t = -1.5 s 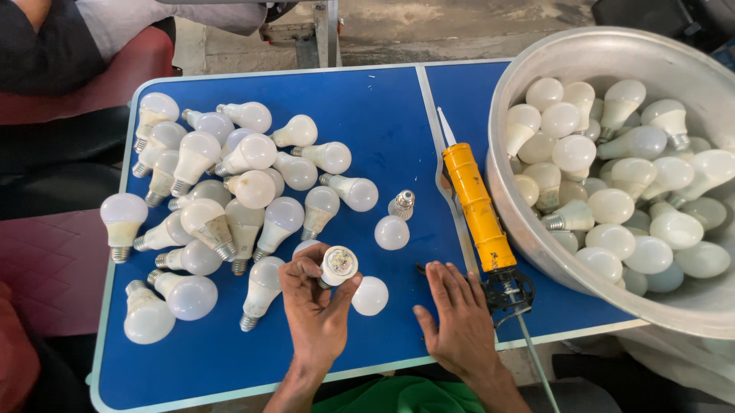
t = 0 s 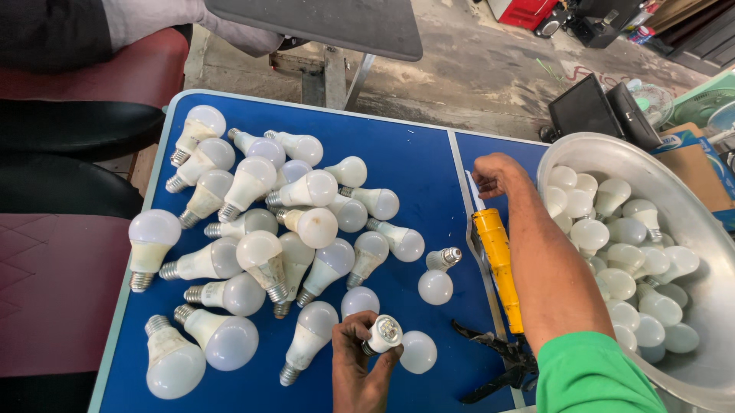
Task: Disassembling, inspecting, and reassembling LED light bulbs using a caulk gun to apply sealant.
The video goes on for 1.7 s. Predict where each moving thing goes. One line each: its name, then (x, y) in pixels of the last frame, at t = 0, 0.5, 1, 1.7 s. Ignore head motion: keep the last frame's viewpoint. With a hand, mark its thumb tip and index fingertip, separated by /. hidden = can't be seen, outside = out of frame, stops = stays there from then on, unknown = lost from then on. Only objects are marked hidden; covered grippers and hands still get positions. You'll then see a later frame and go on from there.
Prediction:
open white LED bulb body: (385, 334) (382, 334) (374, 325) (497, 365)
left hand: (401, 345)/(370, 336) (400, 346)/(367, 336) (392, 338)/(355, 329) (495, 389)/(471, 374)
right hand: (479, 179)/(473, 178) (475, 181)/(464, 175) (482, 173)/(460, 153) (489, 385)/(524, 359)

